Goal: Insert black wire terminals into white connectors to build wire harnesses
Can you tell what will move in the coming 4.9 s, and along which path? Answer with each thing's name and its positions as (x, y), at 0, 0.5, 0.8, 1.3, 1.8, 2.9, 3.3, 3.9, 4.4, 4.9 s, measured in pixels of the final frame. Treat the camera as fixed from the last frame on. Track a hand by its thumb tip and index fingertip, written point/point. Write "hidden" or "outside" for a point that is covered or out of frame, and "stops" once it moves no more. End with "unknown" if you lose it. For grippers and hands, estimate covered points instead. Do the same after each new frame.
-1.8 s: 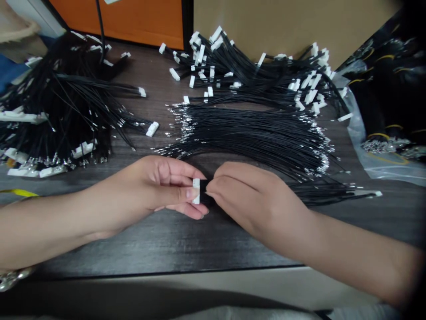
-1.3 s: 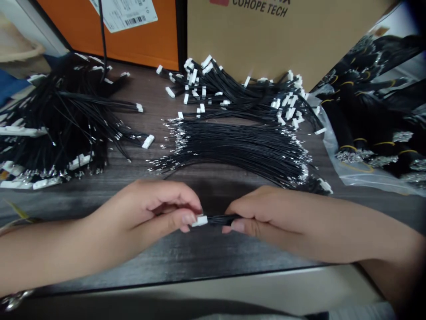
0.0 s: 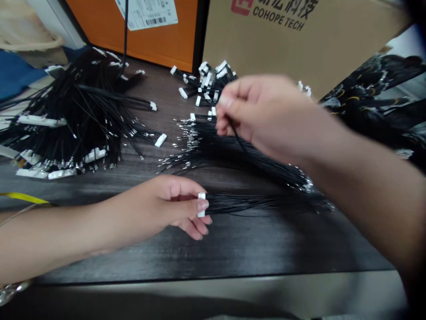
black wire harness with white connectors: (212, 204) (211, 199) (207, 199) stops
small bunch of black terminal wires: (250, 158) (299, 183) (230, 203) (221, 206) (236, 199) (219, 204) (219, 205) (219, 203) stops
left hand: (210, 204)/(212, 219) (212, 203)/(214, 211) (209, 204)/(213, 203) (207, 204)/(211, 202) (208, 203)/(209, 197) (208, 204)/(210, 198) (206, 204)/(210, 195) (206, 203)/(209, 198) stops
right hand: (221, 98)/(216, 121) (286, 168)/(273, 177) (233, 202)/(236, 215) (224, 204)/(224, 215) (245, 202)/(240, 214) (224, 205)/(228, 216) (223, 206)/(228, 218) (225, 204)/(226, 215) (221, 204)/(223, 218) (221, 203)/(222, 217)

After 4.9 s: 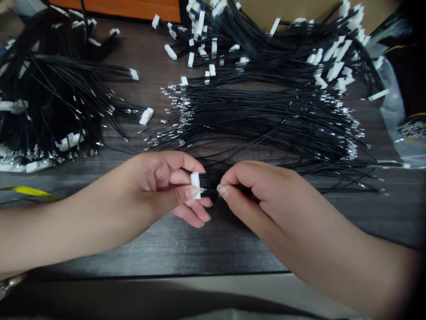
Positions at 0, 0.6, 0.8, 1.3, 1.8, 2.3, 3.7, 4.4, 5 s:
left hand: (204, 190)/(208, 184) (205, 191)/(209, 181) (205, 192)/(209, 184) (204, 191)/(210, 182) (203, 189)/(210, 187) (205, 190)/(210, 186) (203, 193)/(209, 181) (208, 190)/(212, 199) (203, 198)/(212, 210)

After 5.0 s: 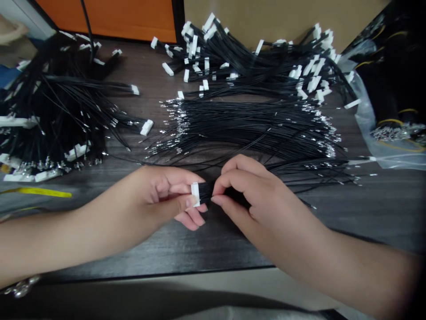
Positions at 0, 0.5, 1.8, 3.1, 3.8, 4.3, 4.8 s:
black wire harness with white connectors: (200, 193) (201, 194) (200, 190) (206, 209) (214, 218) (204, 190) (205, 185)
small bunch of black terminal wires: (213, 197) (217, 199) (220, 190) hidden hidden hidden hidden
black wire with metal terminals: hidden hidden hidden (200, 165) (154, 176) (207, 84) (229, 117)
left hand: (199, 200)/(208, 210) (200, 201)/(210, 209) (202, 194)/(214, 197) (193, 215)/(210, 217) (197, 229)/(217, 222) (201, 199)/(209, 186) (203, 195)/(210, 182)
right hand: (222, 194)/(218, 205) (223, 196)/(219, 201) (230, 191)/(227, 201) (210, 167)/(208, 169) (161, 170)/(165, 179) unknown

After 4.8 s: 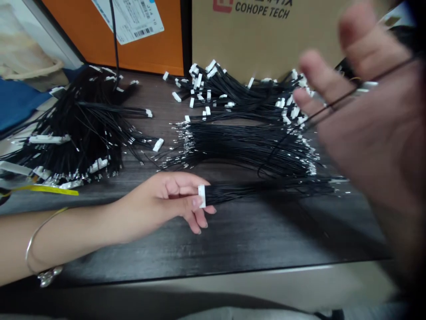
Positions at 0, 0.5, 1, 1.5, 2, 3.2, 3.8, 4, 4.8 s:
black wire harness with white connectors: (210, 195) (208, 192) (204, 193) (203, 194) (209, 205) (204, 194) stops
black wire with metal terminals: (231, 147) (241, 160) (217, 198) (211, 201) hidden hidden hidden hidden hidden
pair of black terminal wires: hidden hidden hidden hidden (215, 159) (219, 183) (180, 196) (189, 195) (221, 191)
left hand: (209, 203)/(214, 192) (208, 199)/(211, 192) (209, 199)/(215, 200) (206, 202)/(214, 206) (202, 214)/(213, 208) (206, 200)/(215, 207) (199, 207)/(209, 219) (201, 204)/(210, 210) (205, 201)/(216, 203)

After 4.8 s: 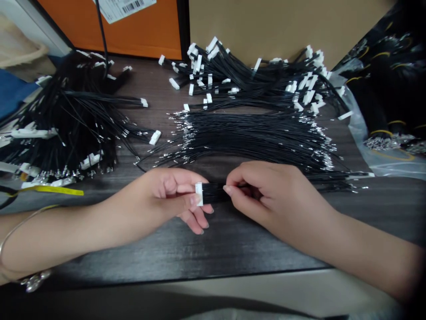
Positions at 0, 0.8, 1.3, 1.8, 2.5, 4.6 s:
black wire harness with white connectors: (204, 193) (205, 196) (212, 203) (205, 195) (204, 196) hidden
pair of black terminal wires: (225, 188) (214, 191) hidden hidden hidden hidden
black wire with metal terminals: hidden hidden (193, 162) (232, 191) (223, 190) hidden
left hand: (207, 199)/(219, 202) (205, 200)/(216, 211) (200, 214)/(212, 219) (208, 199)/(217, 205) (209, 202)/(220, 210) unknown
right hand: (232, 188)/(233, 196) (222, 190)/(218, 195) (196, 162)/(197, 166) (241, 193)/(237, 200) (230, 190)/(230, 204) unknown

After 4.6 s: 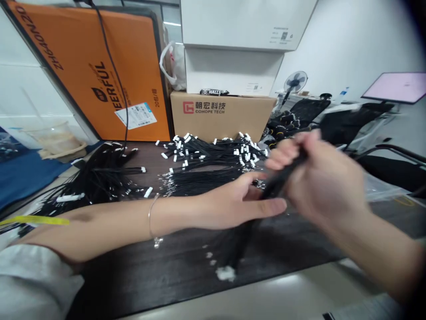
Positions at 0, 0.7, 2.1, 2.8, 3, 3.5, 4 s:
black wire harness with white connectors: (266, 197) hidden (84, 179) stops
large pile of loose black terminal wires: (203, 182) (203, 182) (211, 182) (211, 186) (214, 186) (214, 185) (210, 186)
right hand: (308, 126)/(305, 147) (254, 168)/(251, 163) (227, 207)/(218, 170) (227, 205)/(217, 173) (230, 206)/(219, 177) (230, 203)/(219, 178) (231, 203)/(220, 179)

